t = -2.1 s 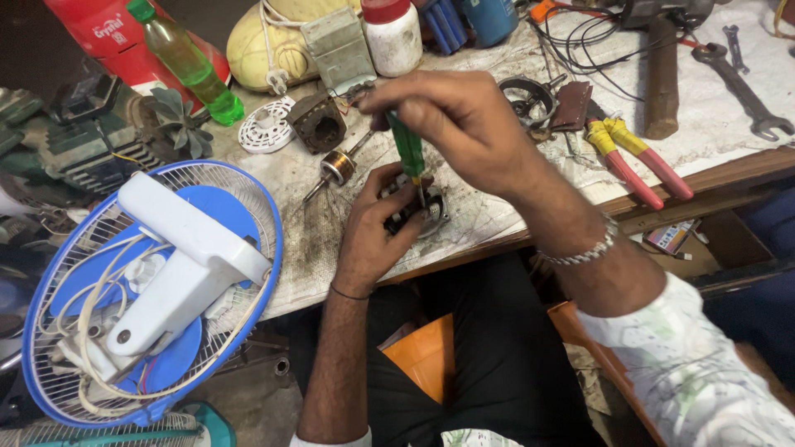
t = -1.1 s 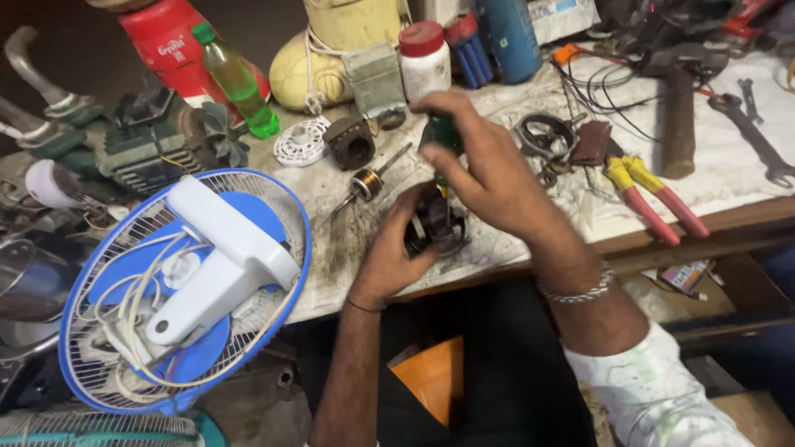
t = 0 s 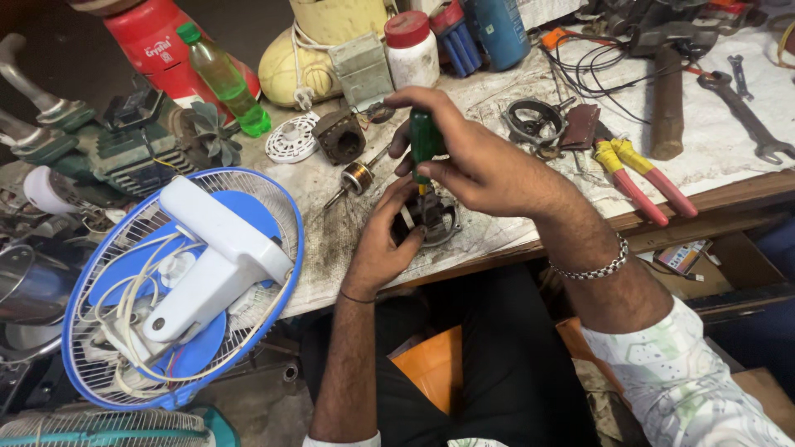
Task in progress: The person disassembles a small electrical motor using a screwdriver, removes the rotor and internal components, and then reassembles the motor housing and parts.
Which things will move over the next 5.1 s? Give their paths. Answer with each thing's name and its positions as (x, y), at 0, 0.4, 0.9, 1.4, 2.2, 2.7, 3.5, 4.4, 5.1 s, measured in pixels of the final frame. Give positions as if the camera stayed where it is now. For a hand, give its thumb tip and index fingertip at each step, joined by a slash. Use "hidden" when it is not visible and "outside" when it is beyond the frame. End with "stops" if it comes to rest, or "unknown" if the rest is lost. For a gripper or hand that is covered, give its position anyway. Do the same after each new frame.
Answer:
green-handled screwdriver: (422, 151) (412, 151) (413, 153) (406, 156) (395, 173) (467, 150) (523, 139) (472, 140) (444, 140)
metal motor housing with gearbox: (429, 217) (429, 220) (429, 219) (428, 218) (421, 223) (429, 211) (412, 221) (429, 222) (430, 221)
left hand: (421, 234)/(421, 182) (421, 232)/(418, 179) (422, 233)/(417, 182) (425, 231)/(417, 181) (441, 235)/(417, 188) (454, 228)/(421, 179) (413, 243)/(418, 196) (441, 240)/(442, 203) (441, 242)/(439, 209)
right hand: (419, 168)/(394, 97) (422, 172)/(381, 103) (422, 172)/(383, 105) (401, 182)/(381, 111) (385, 107)/(379, 148) (457, 169)/(461, 91) (518, 143)/(559, 83) (460, 150)/(480, 73) (428, 159)/(428, 85)

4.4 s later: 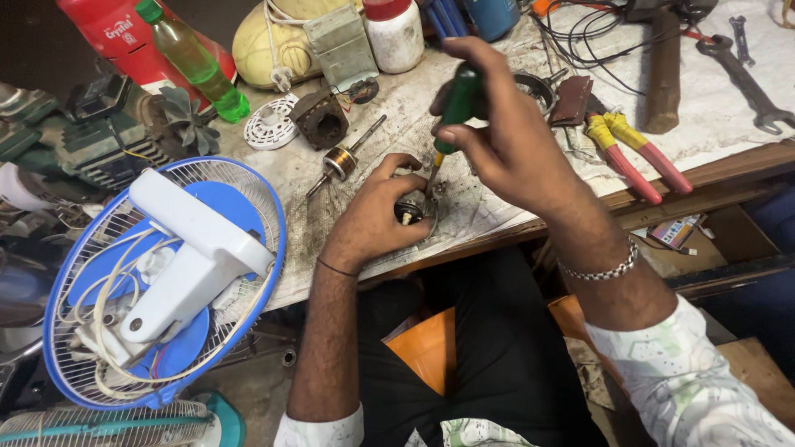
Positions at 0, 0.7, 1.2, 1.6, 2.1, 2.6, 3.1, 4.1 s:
green-handled screwdriver: (452, 122) (421, 122) (414, 123) (415, 137) (406, 149) (435, 123) (518, 176) (492, 189)
metal motor housing with gearbox: (414, 209) (415, 207) (415, 206) (415, 206) (415, 202) (403, 215) (393, 201) (396, 196)
left hand: (426, 226)/(427, 188) (427, 229)/(425, 194) (429, 229)/(425, 193) (427, 226)/(425, 192) (427, 224)/(427, 189) (418, 234)/(418, 185) (402, 212)/(391, 172) (396, 198)/(385, 163)
right hand: (440, 132)/(457, 46) (406, 143)/(400, 62) (403, 144)/(390, 76) (413, 93)/(386, 88) (387, 51)/(385, 97) (419, 69)/(418, 38) (505, 165)/(556, 149) (486, 187)/(504, 173)

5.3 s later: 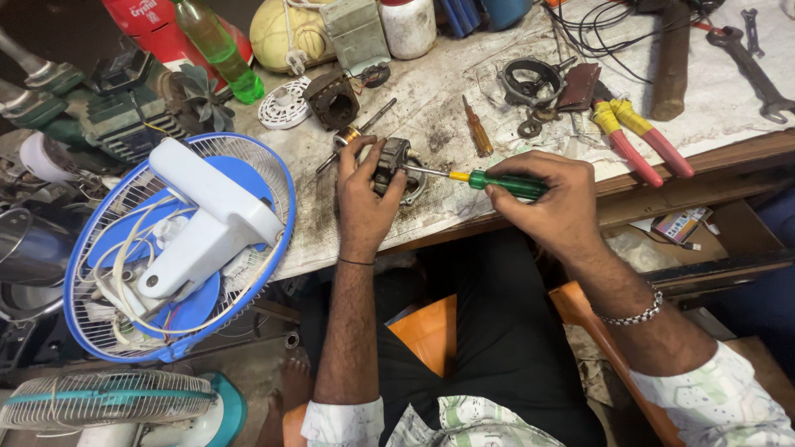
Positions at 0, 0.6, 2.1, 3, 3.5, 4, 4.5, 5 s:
green-handled screwdriver: (488, 181) (486, 179) (480, 191) (474, 198) (478, 200) (478, 203) (477, 205) (472, 210)
left hand: (403, 175)/(385, 140) (403, 177)/(385, 142) (403, 175)/(385, 144) (405, 175)/(387, 145) (406, 175)/(390, 140) (400, 178)/(387, 140) (400, 178)/(394, 157) (398, 178)/(396, 159)
right hand: (493, 189)/(493, 172) (494, 185)/(494, 170) (474, 203)/(481, 175) (478, 197)/(479, 181) (478, 198)/(479, 183) (474, 203)/(475, 180) (473, 215)/(478, 175) (469, 218)/(476, 176)

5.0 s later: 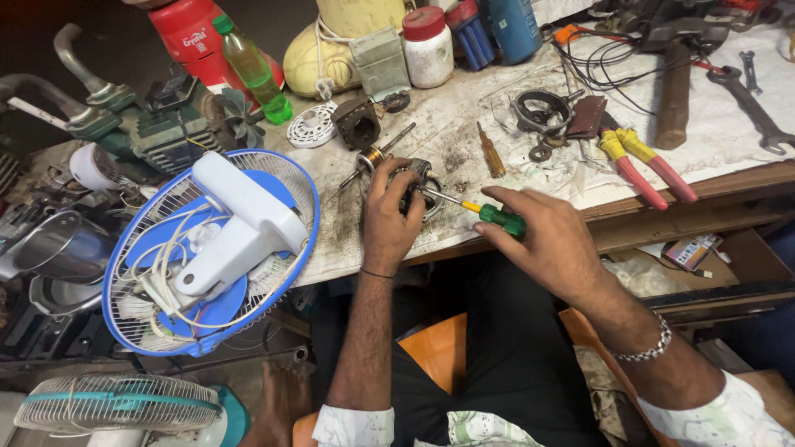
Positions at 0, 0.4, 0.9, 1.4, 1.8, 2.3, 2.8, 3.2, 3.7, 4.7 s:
green-handled screwdriver: (489, 214) (490, 211) (493, 210) (492, 213) (495, 212) (526, 196) (480, 168) (507, 181) stops
small amber-handled screwdriver: (491, 153) (491, 153) (491, 153) (491, 153) (491, 153) (491, 153) (491, 153) (491, 153) (491, 153) (480, 129)
right hand: (483, 231)/(490, 193) (487, 225)/(487, 198) (489, 220)/(491, 196) (486, 218)/(485, 187) (493, 229)/(495, 189) (522, 212)/(529, 182) (468, 186)/(471, 165) (410, 188)/(419, 175) (426, 170)/(429, 161) (468, 136)/(484, 125)

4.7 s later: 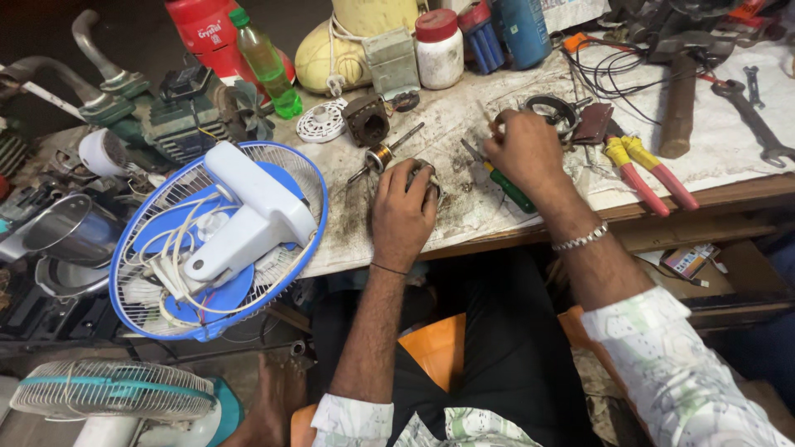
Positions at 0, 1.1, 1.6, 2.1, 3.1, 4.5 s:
small amber-handled screwdriver: (494, 128) (484, 188) (476, 187) (468, 187) stops
right hand: (478, 137)/(493, 127) (453, 217)/(456, 198) (453, 211)/(458, 206) (463, 211)/(459, 198) (459, 209)/(459, 190) (459, 207)/(462, 192)

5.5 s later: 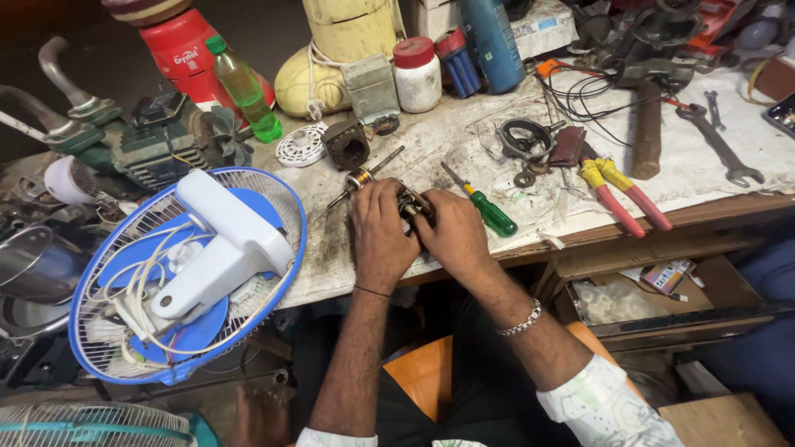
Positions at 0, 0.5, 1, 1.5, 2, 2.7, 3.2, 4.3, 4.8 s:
metal motor housing with gearbox: (411, 209) (411, 206) (406, 208) (405, 209) (397, 214) stops
small amber-handled screwdriver: (422, 205) (425, 201) (420, 204) (424, 205) (425, 203) (435, 201) (500, 163) (509, 167) hidden
small dark gearbox cover plate: hidden hidden hidden hidden (392, 213) (405, 217) (467, 176) (480, 170) (480, 170)
left hand: (408, 219)/(397, 185) (411, 226)/(398, 187) (416, 220)/(392, 180) (417, 224)/(391, 180) (388, 228)/(382, 211) (391, 233)/(392, 214) (423, 218)/(396, 188) (415, 226)/(394, 185) (419, 226)/(383, 177)
right hand: (416, 214)/(426, 207) (419, 214)/(428, 208) (419, 210)/(426, 210) (418, 213)/(424, 204) (418, 213)/(425, 200) (421, 219)/(427, 203) (484, 185)/(496, 172) (499, 174)/(500, 144) (429, 210)/(431, 194)

